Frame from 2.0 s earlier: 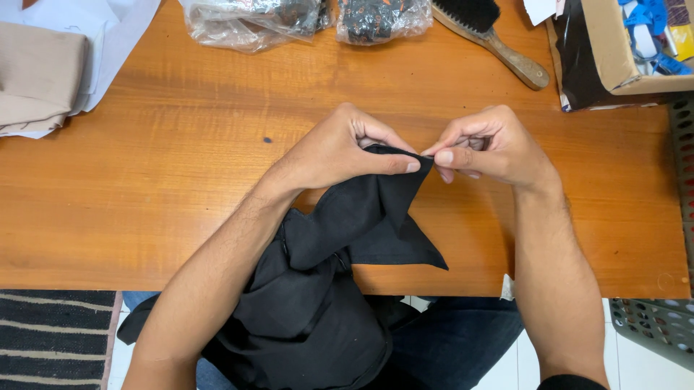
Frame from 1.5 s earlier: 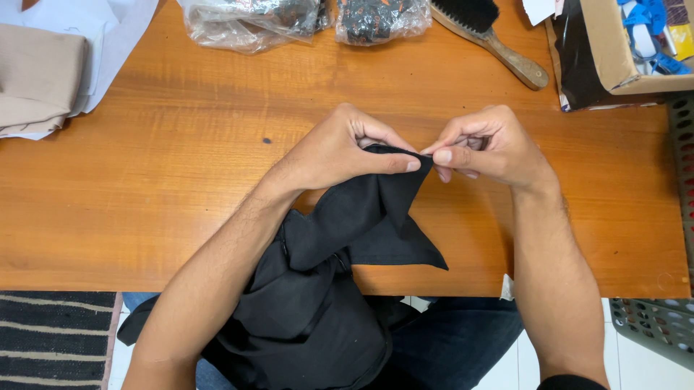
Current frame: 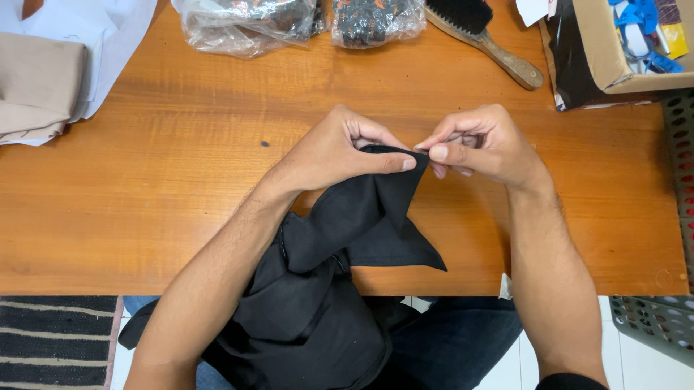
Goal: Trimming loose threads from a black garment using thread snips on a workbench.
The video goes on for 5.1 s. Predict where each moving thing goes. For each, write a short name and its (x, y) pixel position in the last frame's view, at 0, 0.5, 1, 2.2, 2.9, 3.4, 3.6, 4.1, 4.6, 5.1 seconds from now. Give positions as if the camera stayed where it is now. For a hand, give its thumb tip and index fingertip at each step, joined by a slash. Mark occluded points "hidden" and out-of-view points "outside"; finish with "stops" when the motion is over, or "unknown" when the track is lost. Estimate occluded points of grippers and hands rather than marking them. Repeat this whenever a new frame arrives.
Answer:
black garment: (320, 278) (318, 277) (319, 278) (320, 277) (322, 278) (338, 270) (340, 274) (284, 292) (315, 234) (313, 238)
black thread snips: (462, 141) (452, 137) (458, 145) (455, 138) (472, 124) (504, 89) (507, 86) (453, 129) (475, 121) (465, 82)
left hand: (411, 161)/(419, 155) (407, 154)/(411, 153) (409, 155)/(416, 150) (409, 156)/(416, 151) (393, 175)/(400, 162) (320, 237)/(328, 236) (298, 258)/(291, 258) (204, 236)/(194, 262) (324, 87)/(293, 105) (328, 164)/(347, 138)
right hand: (431, 153)/(420, 150) (430, 145)/(426, 136) (428, 153)/(428, 143) (432, 144)/(429, 135) (451, 141)/(457, 132) (490, 106)/(495, 116) (493, 103)/(496, 114) (448, 149)/(455, 153) (477, 135)/(494, 146) (438, 78)/(460, 97)

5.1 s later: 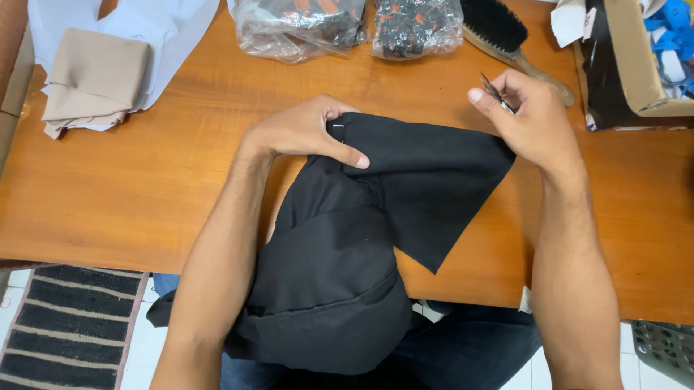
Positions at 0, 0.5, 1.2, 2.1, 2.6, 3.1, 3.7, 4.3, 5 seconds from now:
black thread snips: (499, 97) (509, 127) (415, 124) (421, 130) (403, 164) (401, 171) stops
left hand: (366, 165)/(383, 143) (366, 160)/(333, 150) (358, 175)/(346, 165) (356, 160)/(366, 173) (360, 176)/(362, 178) stops
right hand: (473, 92)/(493, 111) (471, 156)/(508, 142) (375, 142)/(408, 131) (387, 142)/(398, 129) (380, 176)/(376, 150) (384, 190)/(377, 158) (381, 189)/(374, 162) (380, 189)/(376, 165) (385, 191)/(380, 165)

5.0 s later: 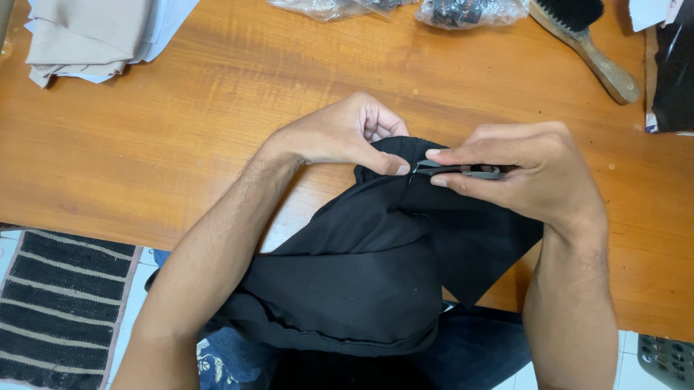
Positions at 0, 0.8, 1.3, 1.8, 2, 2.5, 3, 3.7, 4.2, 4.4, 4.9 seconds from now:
black thread snips: (460, 170) (461, 171) (458, 173) (459, 173) (459, 173) (459, 172) (457, 172) (457, 172) (509, 128) (486, 140) (478, 143)
left hand: (407, 172)/(403, 170) (409, 176)/(404, 173) (409, 175)/(404, 173) (409, 175)/(403, 172) (408, 175)/(405, 172) (407, 175)/(404, 173) (408, 174)/(409, 173) (407, 175)/(413, 172) (407, 176)/(416, 170) (414, 153)/(420, 170) (406, 164)/(416, 173)
right hand: (434, 187)/(435, 156) (435, 188)/(434, 157) (432, 187)/(429, 162) (431, 186)/(431, 163) (432, 186)/(429, 163) (432, 182)/(429, 160) (431, 183)/(428, 162) (430, 182)/(428, 161) (475, 137)/(488, 109) (440, 165)/(442, 132) (444, 156)/(449, 126)

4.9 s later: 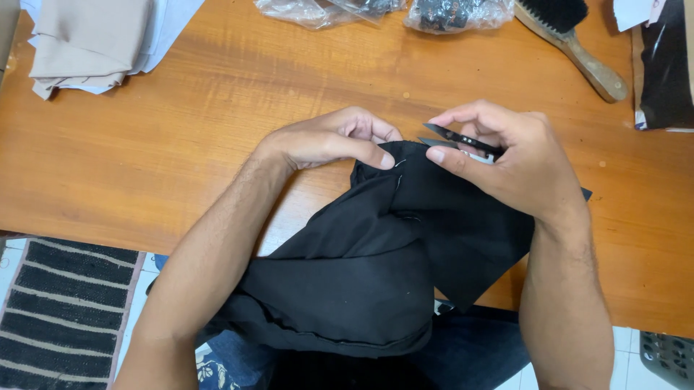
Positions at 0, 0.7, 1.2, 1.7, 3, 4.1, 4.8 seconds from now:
black garment: (375, 249) (375, 248) (380, 253) (377, 261) (381, 271) stops
black thread snips: (463, 143) (441, 162) (438, 149) (441, 142) (455, 154) (458, 172) (452, 171)
left hand: (393, 165)/(404, 173) (394, 181)/(406, 173) (387, 182)/(383, 152) (390, 185)/(392, 174) (392, 193)/(395, 173) (393, 192)/(396, 172) (395, 191)/(398, 167)
right hand: (430, 156)/(434, 127) (407, 175)/(409, 158) (405, 169)/(417, 157) (405, 174)/(430, 152) (421, 175)/(432, 155) (423, 190)/(419, 171) (420, 197)/(415, 167)

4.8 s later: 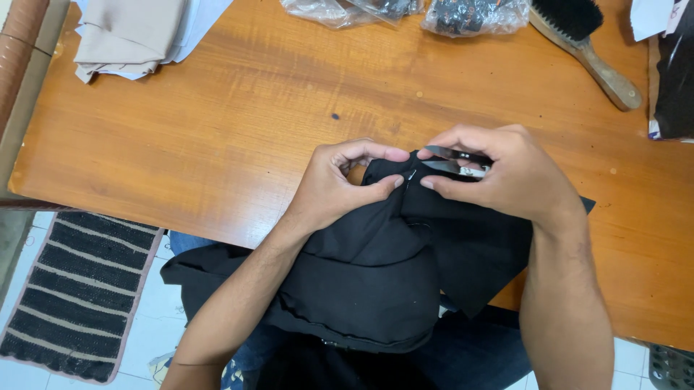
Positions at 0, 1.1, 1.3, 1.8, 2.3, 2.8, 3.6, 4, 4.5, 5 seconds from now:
black garment: (385, 255) (385, 256) (384, 256) (385, 257) (384, 257) (385, 257) (384, 262) (384, 262) (386, 256) (361, 251)
black thread snips: (458, 163) (441, 164) (441, 165) (441, 168) (456, 160) (455, 151) (461, 152) (474, 159) (480, 153) (528, 160)
left hand: (401, 179)/(405, 156) (400, 182)/(408, 171) (400, 177)/(404, 169) (397, 172)/(402, 166) (394, 158)/(401, 151) (384, 161)/(394, 130) (381, 177)/(397, 182) (388, 186)/(391, 179) (399, 178)/(390, 139) (364, 150)/(364, 172)
right hand: (425, 186)/(422, 157) (412, 178)/(412, 170) (414, 179)/(414, 171) (417, 185)/(416, 169) (427, 176)/(430, 157) (428, 166)/(433, 150) (429, 177)/(447, 152) (439, 188)/(459, 160) (448, 169)/(474, 154) (474, 163)/(519, 151)

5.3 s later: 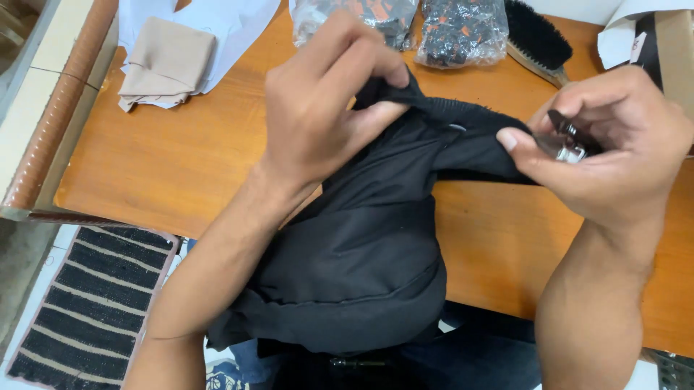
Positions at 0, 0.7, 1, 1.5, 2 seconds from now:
black garment: (363, 222) (410, 250) (405, 251) (395, 282) (380, 225)
black thread snips: (564, 138) (526, 143) (509, 171) (512, 178) (628, 99)
left hand: (381, 77)/(394, 81) (417, 194)/(434, 164) (409, 180)/(421, 159) (374, 294)/(365, 280) (356, 94)/(378, 79)
right hand: (500, 131)/(566, 113) (488, 161)/(517, 141) (484, 207)/(502, 175) (475, 183)/(503, 182) (583, 67)/(617, 105)

